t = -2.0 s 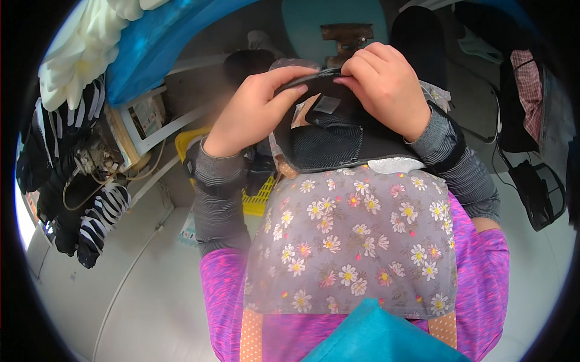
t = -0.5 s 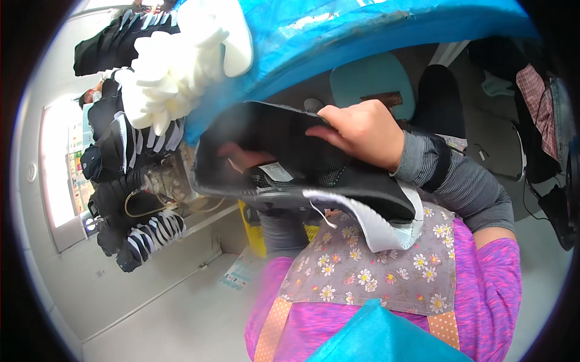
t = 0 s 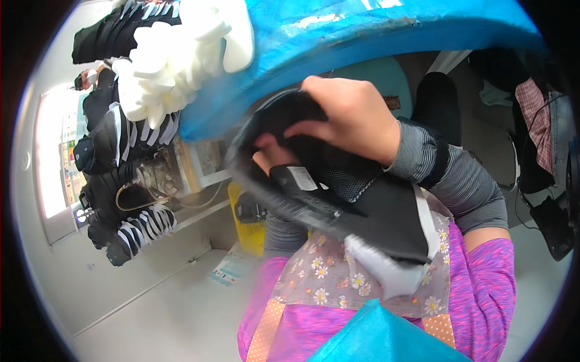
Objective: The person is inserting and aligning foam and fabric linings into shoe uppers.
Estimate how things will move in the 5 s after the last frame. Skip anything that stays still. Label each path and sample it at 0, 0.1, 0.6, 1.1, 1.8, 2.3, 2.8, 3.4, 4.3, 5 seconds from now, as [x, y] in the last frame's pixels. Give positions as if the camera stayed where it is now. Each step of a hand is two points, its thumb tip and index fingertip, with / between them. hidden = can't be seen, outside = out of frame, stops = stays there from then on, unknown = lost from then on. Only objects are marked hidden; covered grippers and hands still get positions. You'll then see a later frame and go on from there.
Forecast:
black shoe upper with padded collar: [331, 186] [351, 170] [415, 139] [398, 135] [386, 170] [386, 167] [397, 167] [416, 159] [434, 149] [422, 141]
left hand: [257, 128]/[264, 112] [281, 122]/[278, 104] [348, 122]/[328, 90] [369, 156]/[350, 151] [331, 136]/[318, 136] [340, 134]/[324, 139] [345, 148]/[341, 144] [373, 165]/[363, 164] [379, 149]/[372, 140] [383, 158]/[375, 146]
right hand: [294, 130]/[311, 102] [297, 115]/[318, 92] [363, 68]/[355, 56] [355, 91]/[352, 101] [356, 97]/[350, 91] [363, 120]/[353, 110] [347, 112]/[343, 100] [369, 87]/[351, 79] [392, 69]/[369, 50] [372, 91]/[357, 76]

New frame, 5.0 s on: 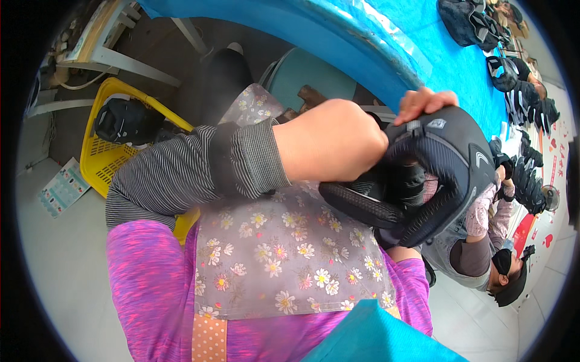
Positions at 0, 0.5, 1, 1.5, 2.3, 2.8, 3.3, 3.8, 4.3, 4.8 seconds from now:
black shoe upper with padded collar: [426, 176] [408, 180] [398, 174] [408, 192] [401, 170] [405, 173] [407, 181] [399, 177] [406, 164] [398, 194]
left hand: [363, 160]/[362, 146] [358, 172]/[348, 155] [352, 153]/[355, 132] [357, 152]/[360, 137] [363, 142]/[347, 124] [363, 173]/[329, 152] [353, 184]/[348, 169] [366, 178]/[353, 171] [372, 162]/[368, 153] [365, 166]/[345, 162]
right hand: [434, 127]/[423, 104] [401, 139]/[395, 122] [395, 145]/[389, 137] [400, 160]/[394, 142] [392, 170]/[390, 139] [388, 114]/[383, 124] [379, 145]/[359, 139] [371, 149]/[357, 136] [353, 158]/[345, 140] [418, 155]/[424, 124]

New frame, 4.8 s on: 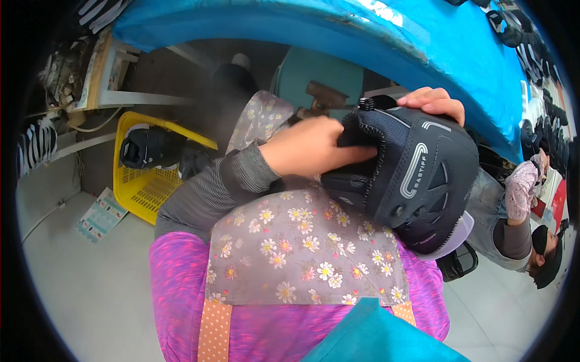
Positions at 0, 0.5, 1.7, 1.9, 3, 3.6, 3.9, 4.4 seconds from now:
black shoe upper with padded collar: [408, 176] [423, 125] [425, 131] [430, 148] [265, 29] [230, 5] outside [411, 38]
left hand: [370, 152]/[352, 151] [375, 151]/[376, 132] [352, 149]/[345, 138] [362, 137]/[351, 124] [295, 38]/[313, 43] [253, 10]/[295, 8] [252, 62]/[295, 37] [337, 74]/[332, 30]
right hand: [420, 131]/[420, 97] [373, 119]/[361, 99] [404, 119]/[392, 104] [394, 122]/[384, 104] [343, 70]/[355, 55] [324, 81]/[313, 88] [361, 54]/[341, 54] [360, 107]/[354, 55]

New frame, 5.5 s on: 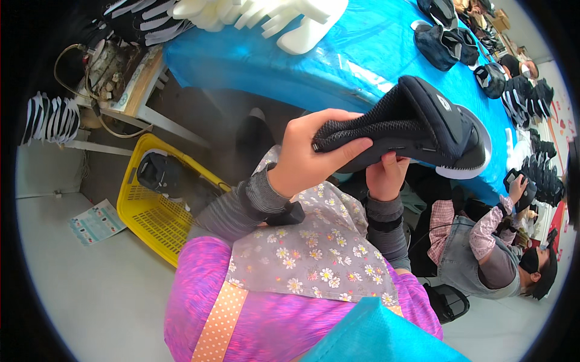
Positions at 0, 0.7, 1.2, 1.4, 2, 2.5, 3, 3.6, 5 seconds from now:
black shoe upper with padded collar: [408, 131] [429, 144] [400, 126] [408, 128] [281, 121] [158, 204] [200, 250] [202, 248] [203, 243]
left hand: [363, 147]/[359, 119] [349, 147]/[350, 137] [344, 178]/[341, 173] [353, 182]/[359, 160] [251, 159]/[218, 126] [170, 232]/[164, 239] [206, 261]/[202, 268] [211, 251]/[199, 260] [213, 234]/[205, 238]
right hand: [390, 157]/[390, 129] [429, 167]/[412, 131] [406, 153]/[380, 131] [410, 142]/[379, 127] [366, 147]/[356, 139] [400, 138]/[390, 134] [392, 138]/[381, 135] [383, 139]/[374, 137] [366, 147]/[361, 149]

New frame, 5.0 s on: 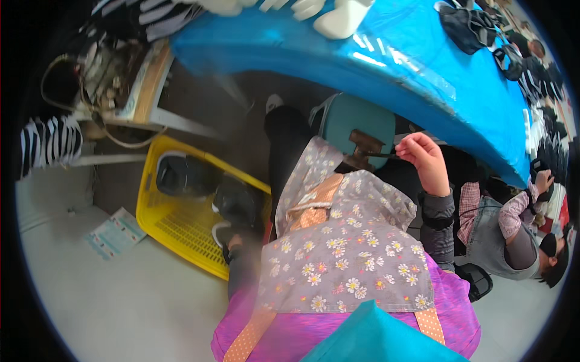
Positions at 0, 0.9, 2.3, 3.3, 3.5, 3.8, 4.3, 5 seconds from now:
white wavy foam strip: hidden outside [450, 60] [501, 91] [474, 88] [489, 125] [497, 137] [491, 134]
white wavy foam strip: hidden outside [407, 46] outside outside stops
left hand: [240, 227]/[233, 231] outside [431, 102]/[432, 53] outside [451, 22]/outside [481, 137]/[513, 101] [474, 169]/[513, 138] [470, 160]/[507, 133]
right hand: [410, 141]/[404, 143] [379, 100]/[381, 81] [440, 110]/[455, 83] [506, 170]/[513, 147] [496, 152]/[494, 129] [498, 152]/[497, 120] [502, 171]/[510, 134] [499, 170]/[505, 134]

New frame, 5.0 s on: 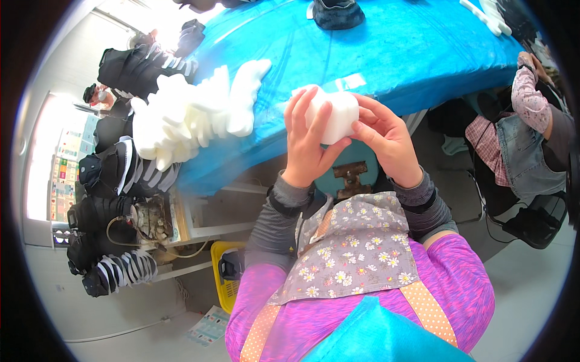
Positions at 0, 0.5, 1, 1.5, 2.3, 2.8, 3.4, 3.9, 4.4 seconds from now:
white wavy foam strip: [328, 114] [328, 98] [334, 30] [314, 52] [290, 145] [243, 115] [300, 86] [298, 92] [296, 97]
black shoe upper with gray lining: [337, 13] [337, 13] [334, 5] [326, 27] [310, 81] [316, 110] [306, 105] stops
left hand: [349, 137]/[332, 101] [333, 121]/[313, 86] [309, 111]/[298, 98] [313, 107]/[295, 93] [302, 122]/[269, 97] [291, 117]/[274, 106] [297, 120]/[275, 112] stops
right hand: [358, 125]/[347, 95] [346, 96]/[348, 80] [325, 26]/[333, 14] [306, 39]/[317, 41] [294, 117]/[283, 103] [257, 91]/[245, 87] [315, 76]/[295, 64] unknown

